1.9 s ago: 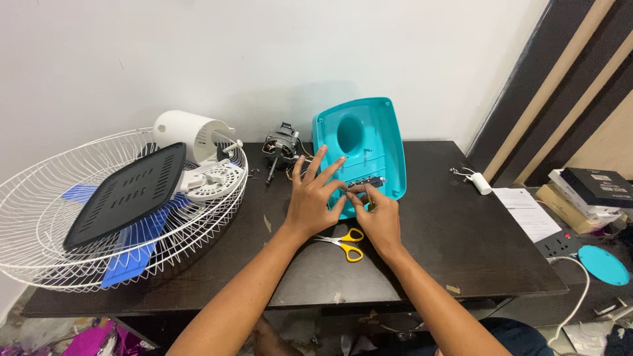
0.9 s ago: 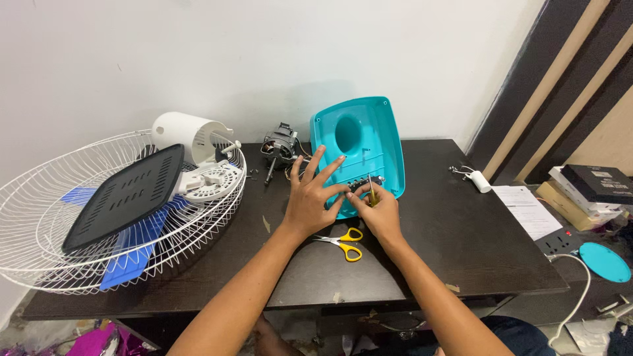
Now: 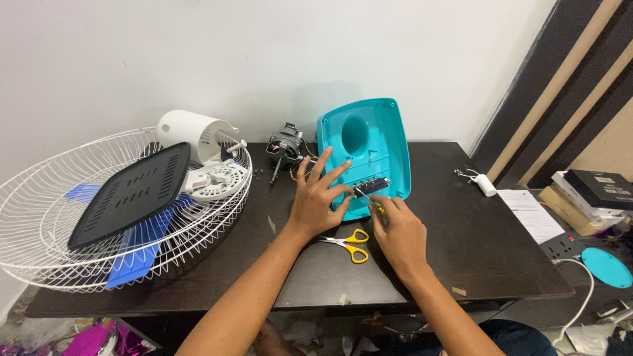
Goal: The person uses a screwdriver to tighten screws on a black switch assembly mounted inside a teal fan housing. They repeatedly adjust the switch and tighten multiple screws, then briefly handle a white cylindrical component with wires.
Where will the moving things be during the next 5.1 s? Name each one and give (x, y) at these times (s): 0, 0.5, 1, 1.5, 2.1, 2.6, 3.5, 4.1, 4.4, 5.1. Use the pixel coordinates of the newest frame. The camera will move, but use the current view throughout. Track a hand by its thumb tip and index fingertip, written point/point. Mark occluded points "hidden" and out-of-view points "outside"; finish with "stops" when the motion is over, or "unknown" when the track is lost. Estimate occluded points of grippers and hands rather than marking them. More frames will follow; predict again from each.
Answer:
left hand: (349, 200)/(348, 197) (349, 201)/(348, 197) (349, 201)/(348, 198) (349, 201)/(349, 196) (349, 201)/(348, 197) (350, 202)/(348, 198) (353, 200)/(350, 196) (353, 200)/(350, 195) (351, 200)/(349, 195) (350, 200)/(351, 177)
right hand: (371, 210)/(374, 202) (389, 203)/(382, 188) (380, 206)/(381, 196) (374, 211)/(379, 210) (375, 210)/(380, 209) (367, 212)/(373, 209) (369, 215)/(382, 206) (368, 202)/(386, 215) (372, 211)/(378, 200) (365, 205)/(378, 214)

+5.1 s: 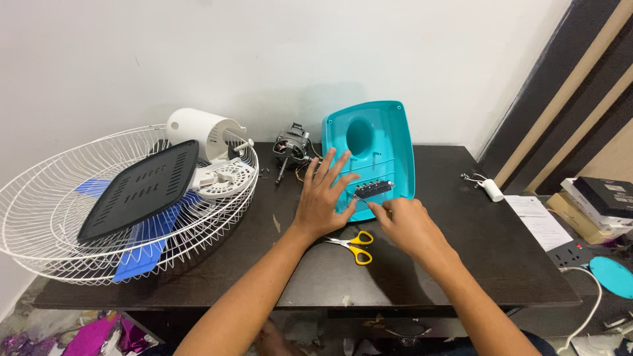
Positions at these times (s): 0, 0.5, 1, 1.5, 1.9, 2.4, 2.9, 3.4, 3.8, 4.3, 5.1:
left hand: (354, 201)/(356, 178) (334, 184)/(304, 145) (348, 197)/(332, 160) stops
right hand: (370, 207)/(382, 216) (369, 212)/(379, 203) (367, 201)/(386, 220) (371, 211)/(379, 204) (366, 204)/(384, 219) (370, 210)/(379, 202) (366, 197)/(385, 218) (369, 207)/(376, 204) (363, 203)/(382, 218) (370, 209)/(376, 203) (372, 213)/(379, 201)

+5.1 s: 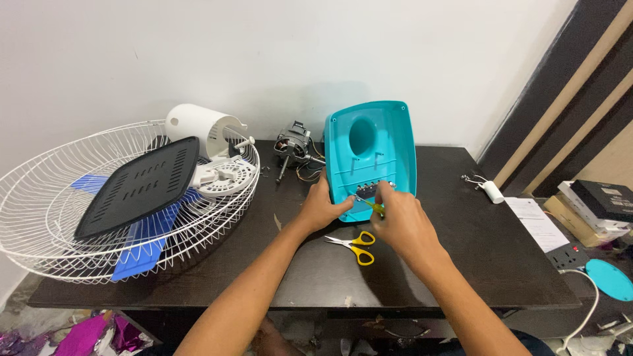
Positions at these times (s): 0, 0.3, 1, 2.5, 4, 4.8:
yellow-handled screwdriver: (377, 208) (367, 202) (372, 207) (366, 206) (371, 205) (364, 203)
right hand: (374, 214)/(382, 202) (366, 206)/(377, 208) (372, 213)/(381, 200) (365, 213)/(375, 212) (366, 211)/(375, 207) (360, 204)/(368, 209)

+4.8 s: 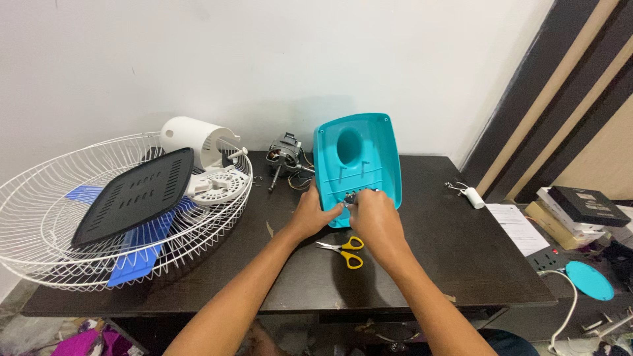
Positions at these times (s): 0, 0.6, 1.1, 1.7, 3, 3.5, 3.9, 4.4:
teal plastic fan housing: (357, 169) (359, 167) (358, 167) (360, 166) (363, 162) (369, 165) stops
yellow-handled screwdriver: (353, 206) (362, 207) (397, 208) (417, 185) (415, 174) (415, 180) stops
left hand: (342, 204)/(328, 172) (342, 202)/(328, 169) (341, 204)/(327, 169) (343, 202)/(328, 168) (341, 195)/(335, 191) (345, 198)/(341, 188) (345, 193)/(337, 174) (346, 192)/(337, 173)
right hand: (350, 207)/(358, 212) (355, 212)/(361, 211) (391, 214)/(400, 210) (412, 178)/(411, 188) (410, 164)/(405, 189) (404, 166)/(409, 184) (405, 166)/(407, 185) (401, 165)/(404, 182)

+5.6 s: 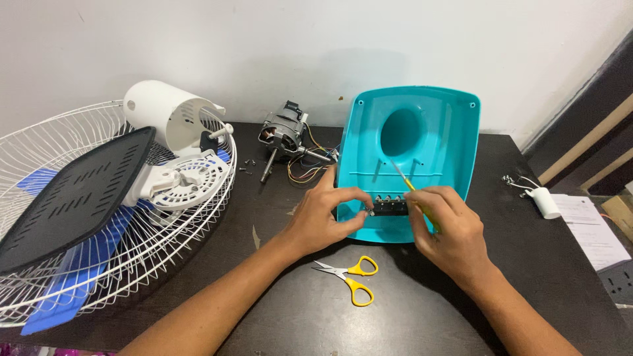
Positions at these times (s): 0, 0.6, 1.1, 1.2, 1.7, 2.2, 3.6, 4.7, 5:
teal plastic fan housing: (408, 162) (408, 164) (408, 162) (409, 163) (410, 161) (409, 160) (403, 160) (403, 159) (391, 160)
yellow-handled screwdriver: (414, 194) (408, 206) (406, 229) (404, 233) (400, 238) (396, 239) (390, 244) (377, 235) (373, 231)
left hand: (363, 216)/(370, 205) (366, 217)/(367, 204) (365, 216)/(364, 203) (365, 216)/(364, 204) (366, 217)/(364, 204) (364, 216)/(365, 202) (369, 216)/(367, 186) (375, 228)/(371, 222) (367, 222)/(373, 206)
right hand: (409, 205)/(410, 195) (404, 220)/(406, 212) (401, 228)/(410, 225) (397, 233)/(405, 231) (392, 235)/(399, 233) (386, 239)/(395, 231) (367, 239)/(379, 223) (378, 258)/(375, 248) (392, 254)/(380, 249)

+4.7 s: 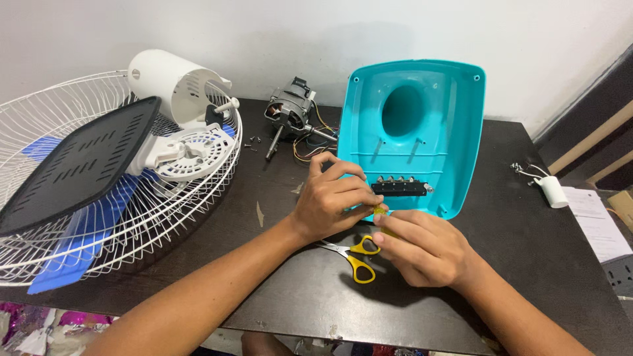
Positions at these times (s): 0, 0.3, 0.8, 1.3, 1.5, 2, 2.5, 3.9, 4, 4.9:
yellow-handled screwdriver: (381, 216) (376, 212) (375, 213) (374, 217) (374, 218) (373, 213) (370, 206) (382, 226) (383, 226) (379, 222)
left hand: (379, 210)/(375, 203) (371, 204)/(378, 188) (375, 201)/(377, 180) (368, 196)/(381, 175) (376, 201)/(385, 170) (381, 203)/(365, 128) (381, 198)/(370, 170) (376, 204)/(366, 179) stops
right hand: (381, 239)/(379, 228) (394, 236)/(383, 229) (384, 239)/(374, 227) (373, 247)/(361, 235) (376, 250)/(360, 237) (373, 240)/(372, 227) (372, 237)/(369, 224) (362, 255)/(373, 240) (368, 254)/(389, 242) (367, 246)/(383, 234)

